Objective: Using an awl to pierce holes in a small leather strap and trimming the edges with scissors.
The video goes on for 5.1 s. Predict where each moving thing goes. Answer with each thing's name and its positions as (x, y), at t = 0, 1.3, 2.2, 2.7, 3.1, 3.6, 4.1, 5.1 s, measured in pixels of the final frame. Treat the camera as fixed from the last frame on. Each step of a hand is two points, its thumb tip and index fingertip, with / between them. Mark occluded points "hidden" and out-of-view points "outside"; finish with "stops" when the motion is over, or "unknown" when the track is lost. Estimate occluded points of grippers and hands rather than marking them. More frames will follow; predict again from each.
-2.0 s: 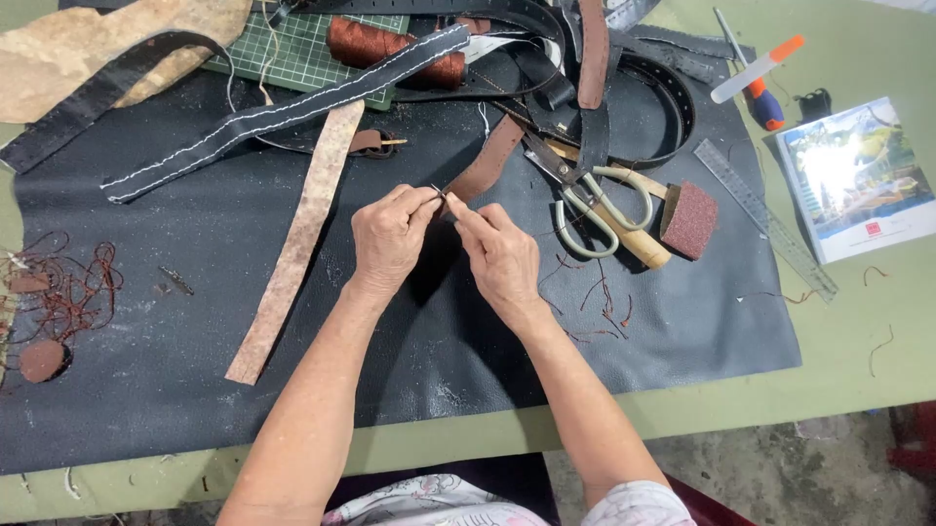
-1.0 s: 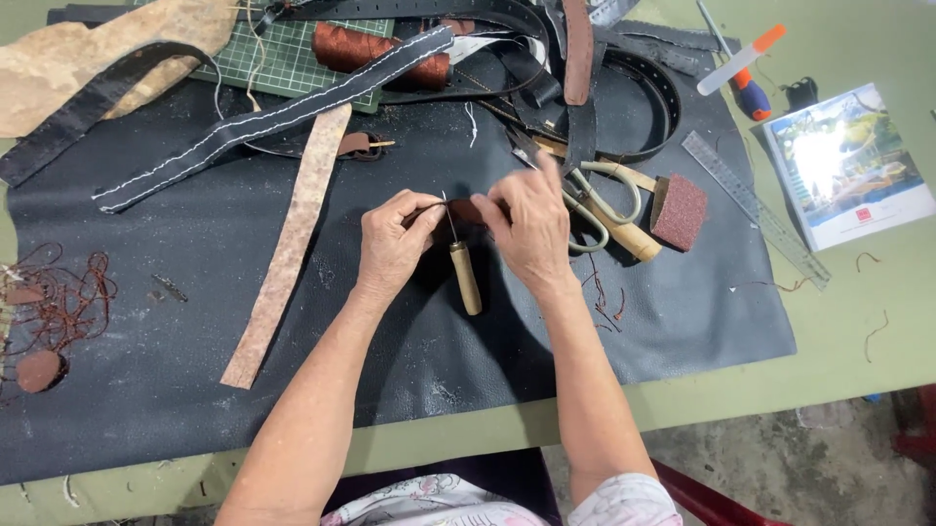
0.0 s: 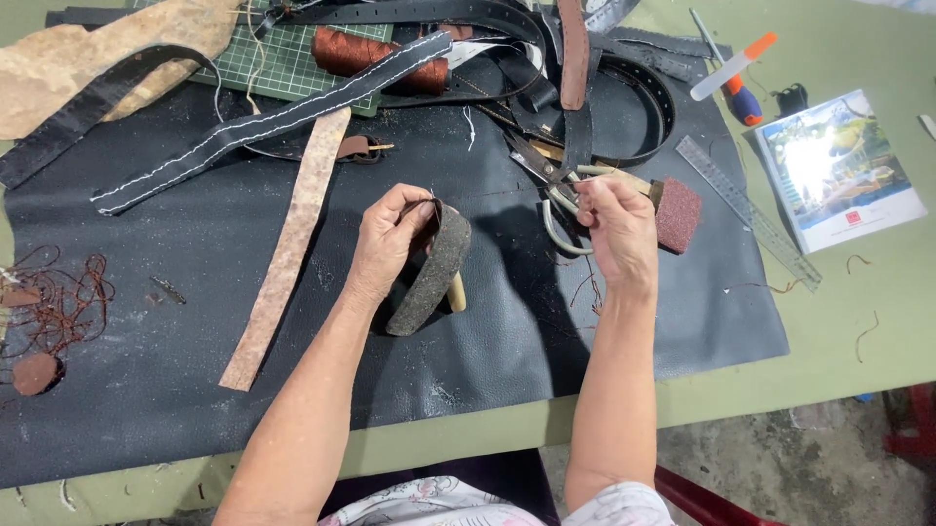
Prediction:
short brown leather strap with grey backing: (449, 222) (482, 235) (477, 231) (478, 228) (481, 231) (478, 228) (483, 235) (452, 194)
wooden-handled awl: (456, 288) (470, 287) (468, 283) (467, 279) (471, 282) (467, 279) (470, 279) (460, 241)
length of reddish-brown thread: (575, 186) (480, 211) (470, 217) (473, 215) (474, 209) (474, 208) (466, 214) hidden
left hand: (434, 205)/(436, 207) (470, 233)/(472, 229) (454, 223)/(457, 218) (455, 222)/(458, 220) (462, 225)/(463, 223) (457, 222)/(461, 219) (462, 223)/(464, 222) (432, 204)/(432, 208)
right hand: (592, 184)/(584, 185) (490, 193)/(476, 193) (487, 208)/(472, 220) (483, 217)/(481, 211) (486, 203)/(487, 193) (485, 204)/(486, 197) (461, 217)/(460, 213) (446, 238)/(444, 203)

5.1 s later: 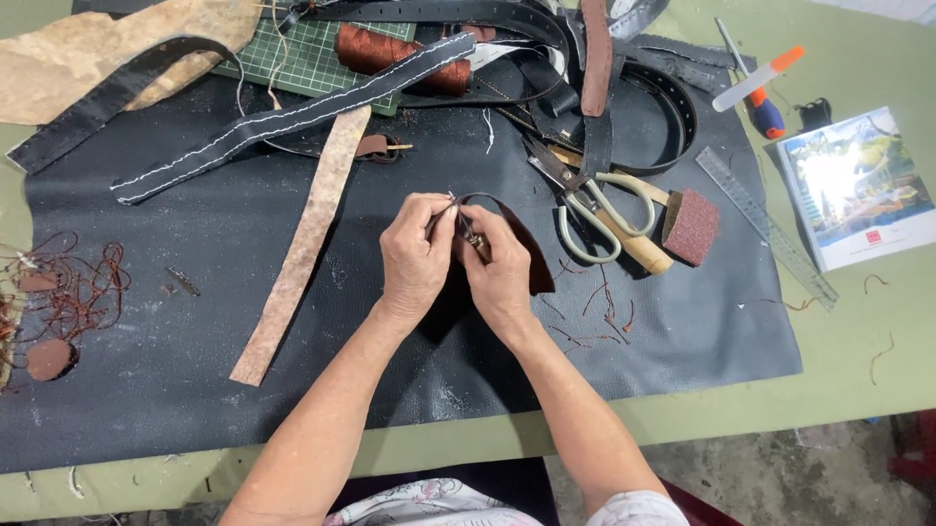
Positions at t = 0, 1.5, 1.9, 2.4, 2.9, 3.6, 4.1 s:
wooden-handled awl: (477, 244) hidden (485, 263) (469, 236) (510, 247) (574, 262) (574, 262)
left hand: (450, 206)/(450, 210) (444, 202)/(447, 212) (440, 203)/(445, 209) (430, 200)/(438, 205) (433, 208)/(438, 218) (464, 217)/(468, 227) (462, 218)/(467, 229)
right hand: (461, 240)/(462, 206) (469, 231)/(454, 203) (463, 234)/(454, 201) (465, 235)/(451, 202) (504, 217)/(491, 201) (474, 217)/(475, 212) (477, 216)/(477, 216)

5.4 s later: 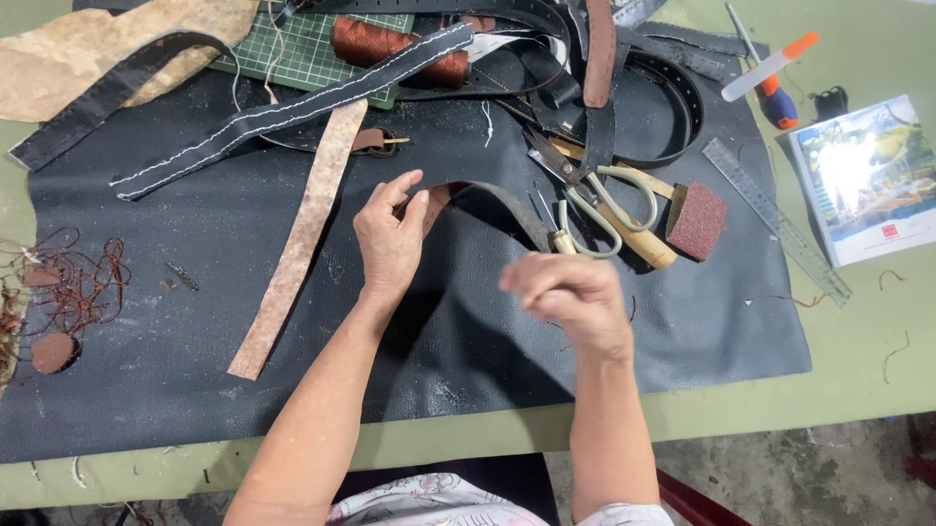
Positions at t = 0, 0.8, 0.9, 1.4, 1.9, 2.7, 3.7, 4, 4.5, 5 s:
short brown leather strap with grey backing: (443, 194) (474, 196) (472, 196) (444, 191) (461, 216) (488, 237) (455, 188) (450, 206) (445, 244) (464, 245)
wooden-handled awl: (562, 241) (562, 241) (562, 241) (562, 241) (562, 241) (562, 241) (562, 241) (562, 241) (537, 250) (511, 238)
length of reddish-brown thread: hidden (463, 222) (463, 214) (443, 232) (469, 315) (479, 352) (464, 370) (467, 371) (440, 381) (414, 357)
left hand: (420, 193)/(422, 174) (457, 215)/(458, 208) (458, 214)/(457, 206) (430, 199)/(424, 206) (449, 214)/(454, 207) (484, 236)/(453, 226) (452, 202)/(453, 206) (449, 202)/(443, 179) (461, 207)/(458, 192) (460, 241)/(463, 230)
right hand: (535, 299)/(518, 305) (461, 228)/(472, 206) (472, 213)/(471, 209) (447, 247)/(446, 244) (511, 214)/(503, 181) (515, 209)/(517, 220) (472, 225)/(465, 210) (445, 241)/(442, 228) (527, 239)/(543, 210) (529, 227)/(515, 204)

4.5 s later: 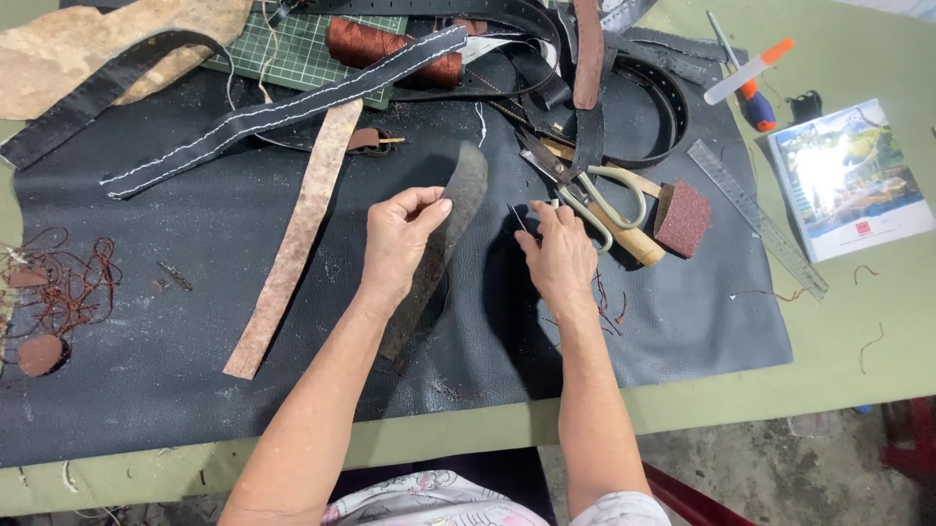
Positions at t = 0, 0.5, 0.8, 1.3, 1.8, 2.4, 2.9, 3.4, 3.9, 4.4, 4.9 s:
short brown leather strap with grey backing: (439, 241) (458, 243) (450, 238) (448, 243) (444, 243) (447, 245) (449, 244) (449, 243) stops
wooden-handled awl: (532, 244) (510, 231) (489, 219) (486, 231) stops
length of reddish-brown thread: (436, 377) (408, 355) (401, 353) stops
left hand: (455, 205)/(451, 190) (453, 239)/(456, 228) (457, 230)/(461, 215) (445, 240)/(445, 229) (437, 230)/(446, 221) (442, 234)/(449, 224) (445, 240)/(449, 228) (446, 235)/(448, 226) (440, 230)/(444, 223) stops
right hand: (519, 237)/(534, 208) (522, 224)/(507, 202) (493, 228)/(480, 217) (493, 249)/(480, 237) (483, 248)/(469, 237) (481, 250)/(467, 239) (483, 251)/(465, 237) (483, 250)/(463, 234) (478, 245)/(459, 230) (477, 243)/(458, 230) (473, 239)/(455, 227)

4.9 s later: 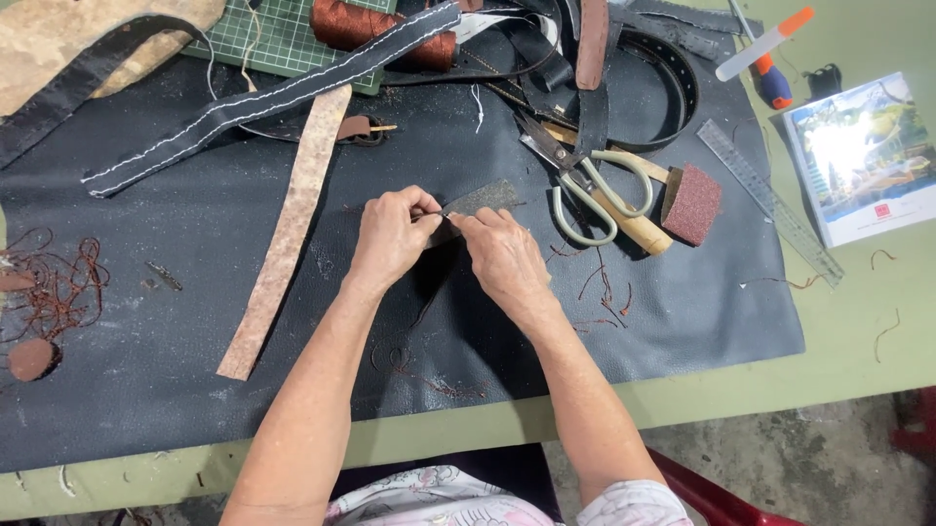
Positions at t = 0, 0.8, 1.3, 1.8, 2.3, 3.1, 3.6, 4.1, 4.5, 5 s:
wooden-handled awl: (474, 231) (480, 235) (483, 239) (483, 239) (483, 238) (477, 228) (487, 209) (504, 316) (530, 230) (489, 233)
left hand: (436, 220)/(439, 213) (442, 226)/(448, 224) (438, 227)/(446, 225) (443, 233)/(446, 224) (443, 225)/(448, 223) (445, 211)/(447, 207) (441, 210)/(440, 190) (428, 205)/(430, 193) (439, 219)/(443, 207) (440, 219)/(445, 210)
right hand: (472, 231)/(453, 219) (483, 239)/(473, 233) (486, 244)/(467, 235) (489, 243)/(466, 233) (487, 247)/(463, 229) (474, 224)/(466, 219) (484, 214)/(474, 208) (491, 337)/(500, 268) (511, 224)/(504, 215) (494, 238)/(480, 225)

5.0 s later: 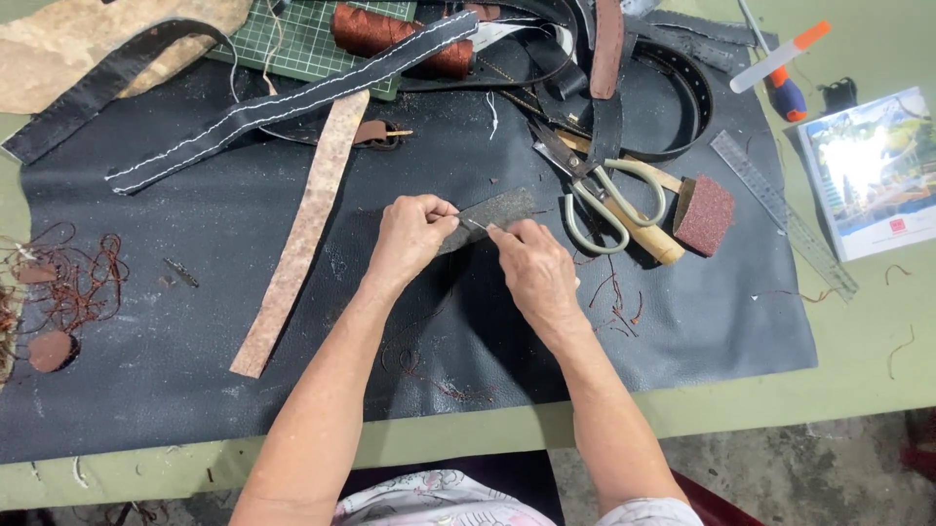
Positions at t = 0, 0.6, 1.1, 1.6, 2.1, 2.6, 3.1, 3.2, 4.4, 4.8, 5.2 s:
short brown leather strap with grey backing: (458, 234) (458, 236) (457, 236) (463, 233) (459, 222) (457, 216) (444, 217) (443, 217) (453, 228) (453, 229) (458, 222)
wooden-handled awl: (500, 238) (505, 244) (511, 248) (513, 235) (521, 239) (489, 221) (487, 216) (504, 206) (487, 231) (487, 230) (495, 222)
left hand: (452, 224)/(457, 214) (454, 225)/(458, 217) (449, 223)/(452, 220) (450, 221)/(453, 225) (450, 214)/(448, 220) (453, 204)/(452, 199) (450, 200)/(445, 180) (451, 202)/(448, 184) (449, 219)/(454, 213) stops
right hand: (505, 243)/(491, 230) (495, 243)/(475, 228) (491, 243)/(472, 229) (495, 227)/(468, 224) (485, 236)/(468, 217) (475, 216)/(476, 219) (490, 214)/(478, 207) (505, 214)/(497, 199) (493, 238)/(474, 222) (494, 238)/(471, 217) (492, 224)/(469, 213)

